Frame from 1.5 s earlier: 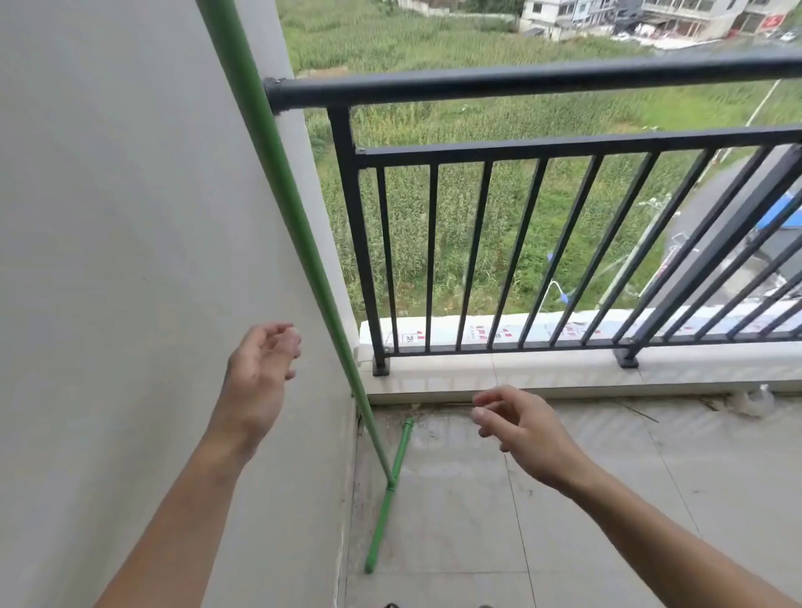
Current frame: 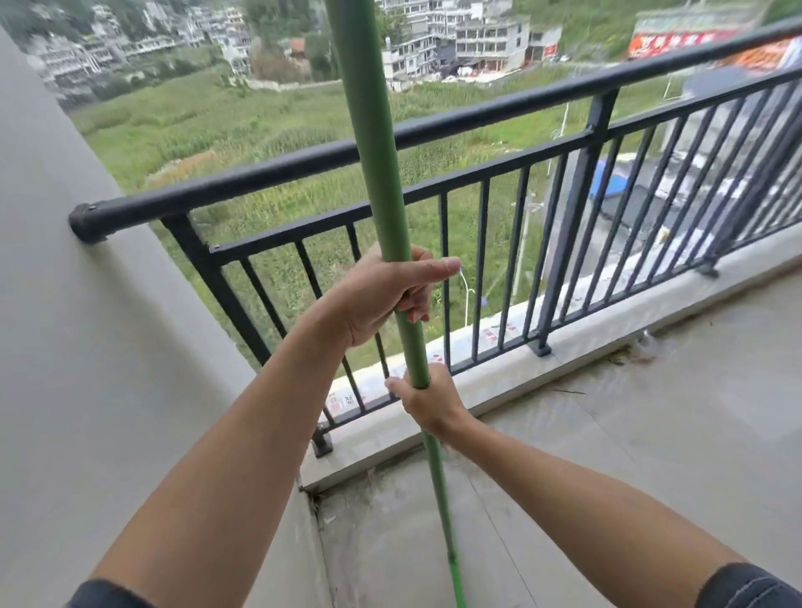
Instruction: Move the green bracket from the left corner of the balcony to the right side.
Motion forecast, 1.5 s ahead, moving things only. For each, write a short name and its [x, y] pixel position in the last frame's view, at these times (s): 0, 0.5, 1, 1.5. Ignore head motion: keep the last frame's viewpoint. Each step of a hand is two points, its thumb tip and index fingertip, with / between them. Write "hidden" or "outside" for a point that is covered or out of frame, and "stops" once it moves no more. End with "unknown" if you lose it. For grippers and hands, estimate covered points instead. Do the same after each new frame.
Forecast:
green T-footed bracket pole: [411, 332] [612, 281] [751, 230] outside
left hand: [460, 273]/[420, 291] [699, 218]/[656, 232] outside outside
right hand: [392, 385]/[415, 397] [557, 333]/[589, 345] [684, 282]/[689, 293] outside

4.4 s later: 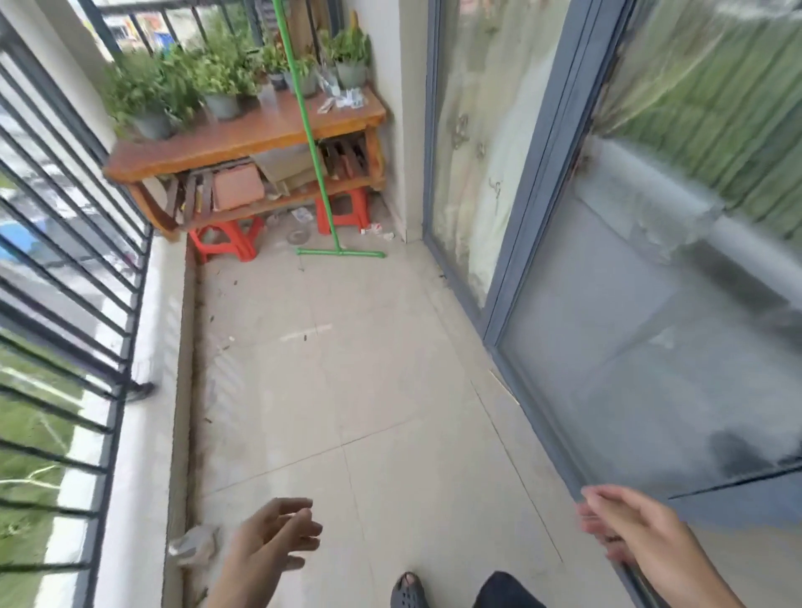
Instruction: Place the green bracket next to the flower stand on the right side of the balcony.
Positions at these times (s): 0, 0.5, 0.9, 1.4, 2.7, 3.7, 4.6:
green T-footed bracket pole: [303, 113] [303, 113] [303, 113] [303, 113] [239, 9] [103, 54] [76, 53]
left hand: [320, 513]/[320, 511] [358, 252]/[348, 269] [327, 187]/[328, 195] [301, 92]/[305, 95] outside outside outside
right hand: [589, 504]/[582, 503] [509, 259]/[504, 261] [444, 168]/[442, 169] [407, 110]/[404, 111] [248, 44]/[252, 47] [139, 57]/[142, 56] [117, 62]/[122, 68]

